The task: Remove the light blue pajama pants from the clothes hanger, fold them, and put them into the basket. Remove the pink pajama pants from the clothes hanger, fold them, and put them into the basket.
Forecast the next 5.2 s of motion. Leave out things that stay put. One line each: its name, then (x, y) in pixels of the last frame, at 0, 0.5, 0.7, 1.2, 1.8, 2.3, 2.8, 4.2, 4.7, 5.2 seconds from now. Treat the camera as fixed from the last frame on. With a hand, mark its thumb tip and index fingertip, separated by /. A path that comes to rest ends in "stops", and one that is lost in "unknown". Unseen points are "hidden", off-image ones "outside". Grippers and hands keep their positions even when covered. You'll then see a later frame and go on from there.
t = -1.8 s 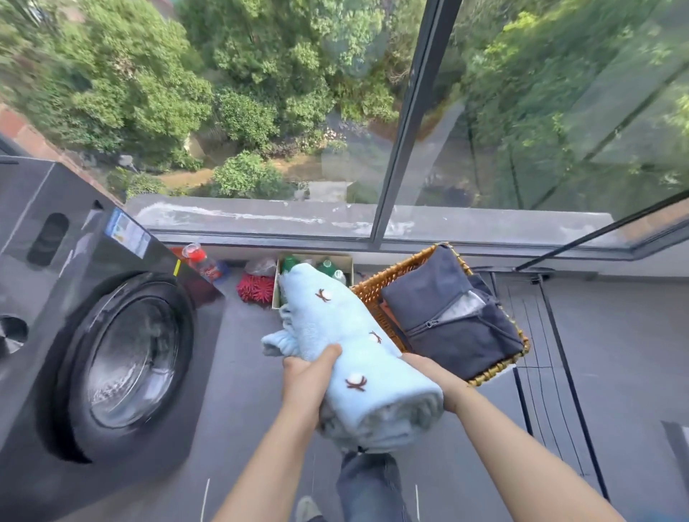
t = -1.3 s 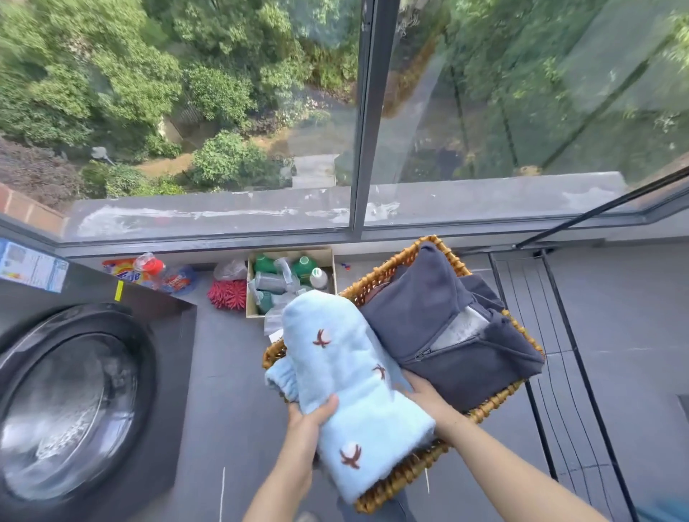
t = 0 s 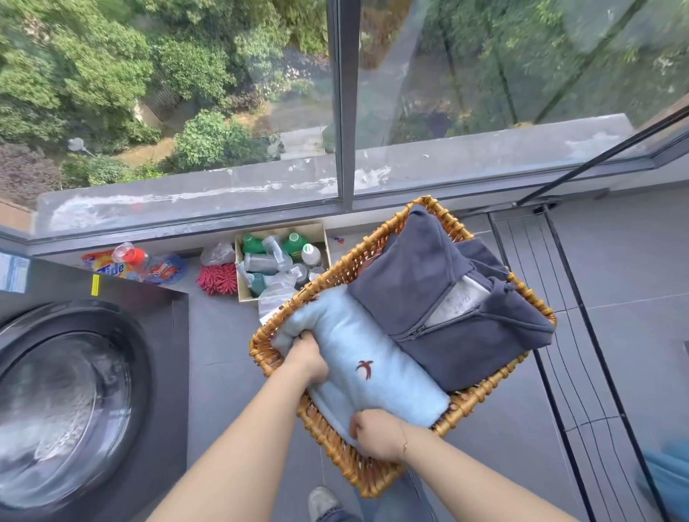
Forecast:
light blue pajama pants: (361, 371) (358, 386) (354, 379) (353, 371) (353, 383) (352, 377) (356, 395) hidden hidden hidden
left hand: (325, 369)/(304, 325) (346, 325)/(346, 307) (365, 363)/(350, 296) (363, 379)/(346, 302) (320, 386)/(341, 309) (326, 397)/(339, 302) (324, 419)/(334, 386) unknown
right hand: (360, 431)/(358, 434) (400, 378)/(395, 364) (360, 386)/(407, 355) (355, 387)/(407, 345) (353, 447)/(408, 366) (359, 443)/(405, 357) (411, 437)/(408, 410) unknown

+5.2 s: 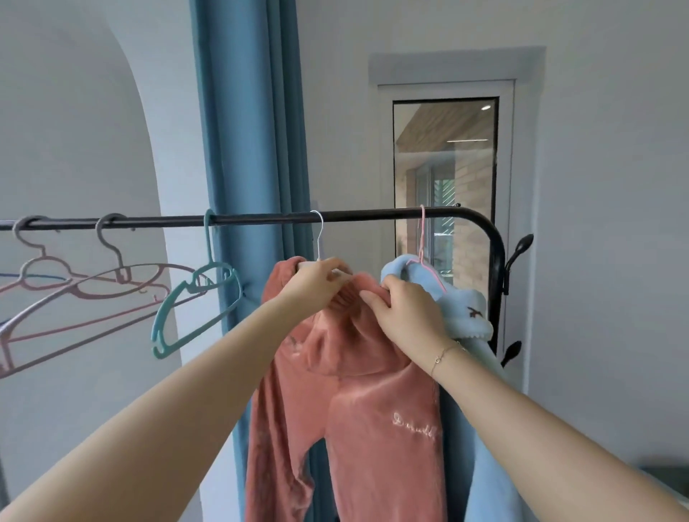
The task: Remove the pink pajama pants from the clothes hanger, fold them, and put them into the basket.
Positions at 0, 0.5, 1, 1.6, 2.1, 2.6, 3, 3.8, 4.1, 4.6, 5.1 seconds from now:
pink pajama pants: (344, 393) (342, 398) (335, 398) (350, 402) (346, 431) (345, 450) (341, 438) (315, 395) (319, 386) (336, 406) (319, 432)
white plastic clothes hanger: (321, 269) (320, 268) (327, 272) (339, 273) (332, 282) (350, 287) (355, 264) (295, 276) (275, 277) (245, 263) (371, 249)
left hand: (341, 274)/(352, 275) (349, 275)/(347, 276) (392, 322)/(382, 307) (405, 309)/(395, 308) (388, 283)/(381, 290) (379, 268)/(374, 263) (309, 314)/(306, 314) (283, 334)/(288, 333) (297, 295)/(299, 277) (304, 311)/(320, 298) (287, 326)/(298, 324)
right hand: (362, 288)/(388, 305) (421, 340)/(444, 373) (396, 357)/(412, 334) (417, 366)/(434, 359) (427, 429)/(446, 435) (411, 391)/(419, 392) (375, 348)/(384, 349) (337, 335)/(348, 338) (350, 342)/(358, 343) (361, 343)/(363, 346) (353, 363)/(357, 367)

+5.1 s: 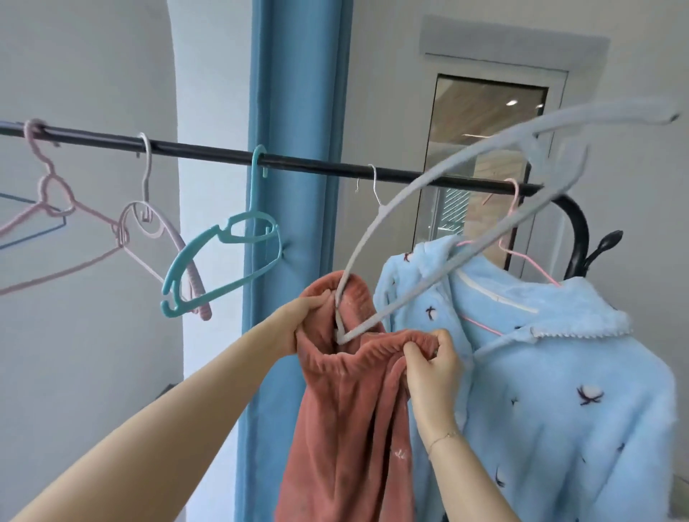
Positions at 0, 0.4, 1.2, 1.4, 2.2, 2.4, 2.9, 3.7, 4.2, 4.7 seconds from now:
pink pajama pants: (353, 414) (346, 441) outside outside hidden hidden hidden hidden hidden hidden
white plastic clothes hanger: (452, 221) (440, 246) (407, 302) (407, 302) hidden hidden hidden hidden hidden hidden
left hand: (332, 296)/(341, 295) (286, 340)/(305, 339) outside unknown
right hand: (411, 346)/(418, 351) (427, 371)/(434, 377) (406, 515)/(378, 513) outside unknown

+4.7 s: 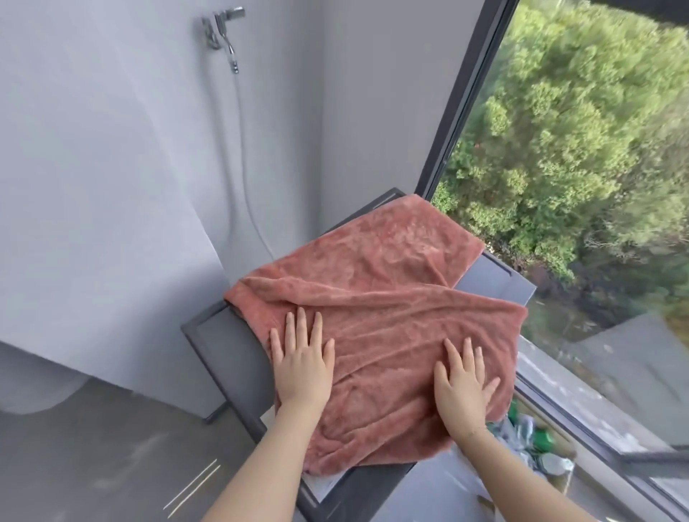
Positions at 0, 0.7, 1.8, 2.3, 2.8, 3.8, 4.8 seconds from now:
pink pajama pants: (382, 323) (351, 298) (371, 303) (390, 307) (381, 308) (387, 309) (383, 326)
left hand: (328, 339)/(315, 320) (264, 327)/(250, 318) (317, 358)/(276, 346) (364, 321)/(350, 299) (391, 326)/(353, 311) (385, 336)/(348, 323) (275, 488)/(247, 475)
right hand: (440, 360)/(446, 336) (365, 291)/(361, 267) (382, 332)/(363, 306) (499, 293)/(480, 293) (465, 267)/(472, 247) (461, 302)/(470, 270) (434, 375)/(419, 352)

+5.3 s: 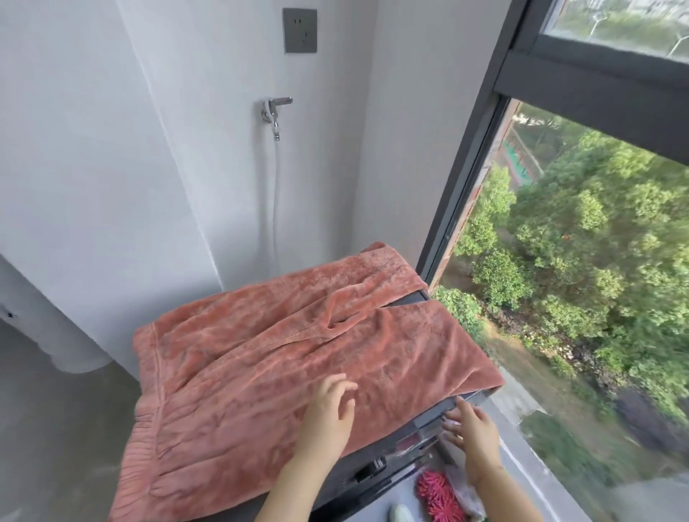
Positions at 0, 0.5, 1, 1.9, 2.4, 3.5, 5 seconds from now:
pink pajama pants: (312, 361) (349, 344) (341, 352) (320, 337) (311, 327) (305, 330) (329, 348)
left hand: (352, 391)/(359, 377) (402, 348)/(371, 327) (391, 357)/(381, 346) (243, 281)/(237, 274) (245, 279)/(238, 288) (221, 321)/(234, 311) (198, 357)/(197, 341)
right hand: (456, 401)/(451, 409) (532, 347)/(534, 359) (436, 329)/(428, 321) (331, 289)/(321, 293) (315, 293)/(308, 290) (357, 254)/(356, 252) (427, 289)/(426, 274)

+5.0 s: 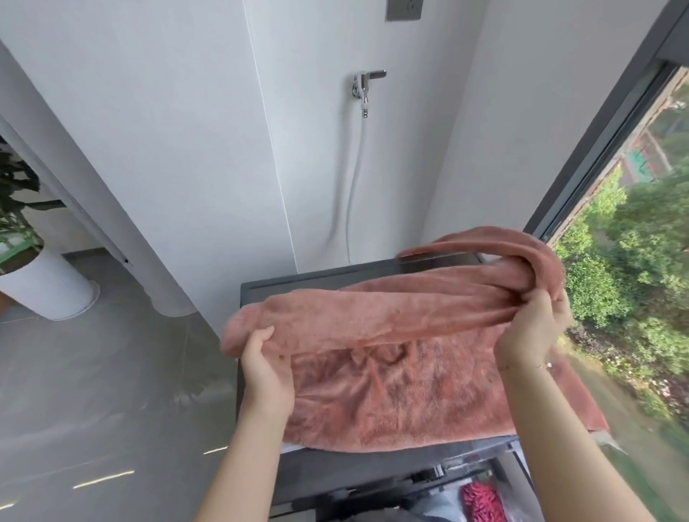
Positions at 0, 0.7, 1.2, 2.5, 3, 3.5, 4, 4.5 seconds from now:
pink pajama pants: (404, 344) (407, 375) (413, 376) (417, 371) (423, 366) (412, 376) (393, 378) (389, 379)
left hand: (275, 330)/(276, 314) (274, 372)/(275, 368) (256, 344)/(251, 379) (276, 348)/(268, 336) (286, 372)/(281, 373) (251, 362)/(252, 369) (184, 404)/(160, 397) (281, 395)/(269, 368)
right hand: (526, 299)/(530, 281) (512, 372)/(523, 371) (373, 376)/(371, 348) (369, 382)/(370, 351) (376, 373)/(374, 378) (361, 351)/(355, 349) (346, 371)/(357, 336) (420, 360)/(437, 336)

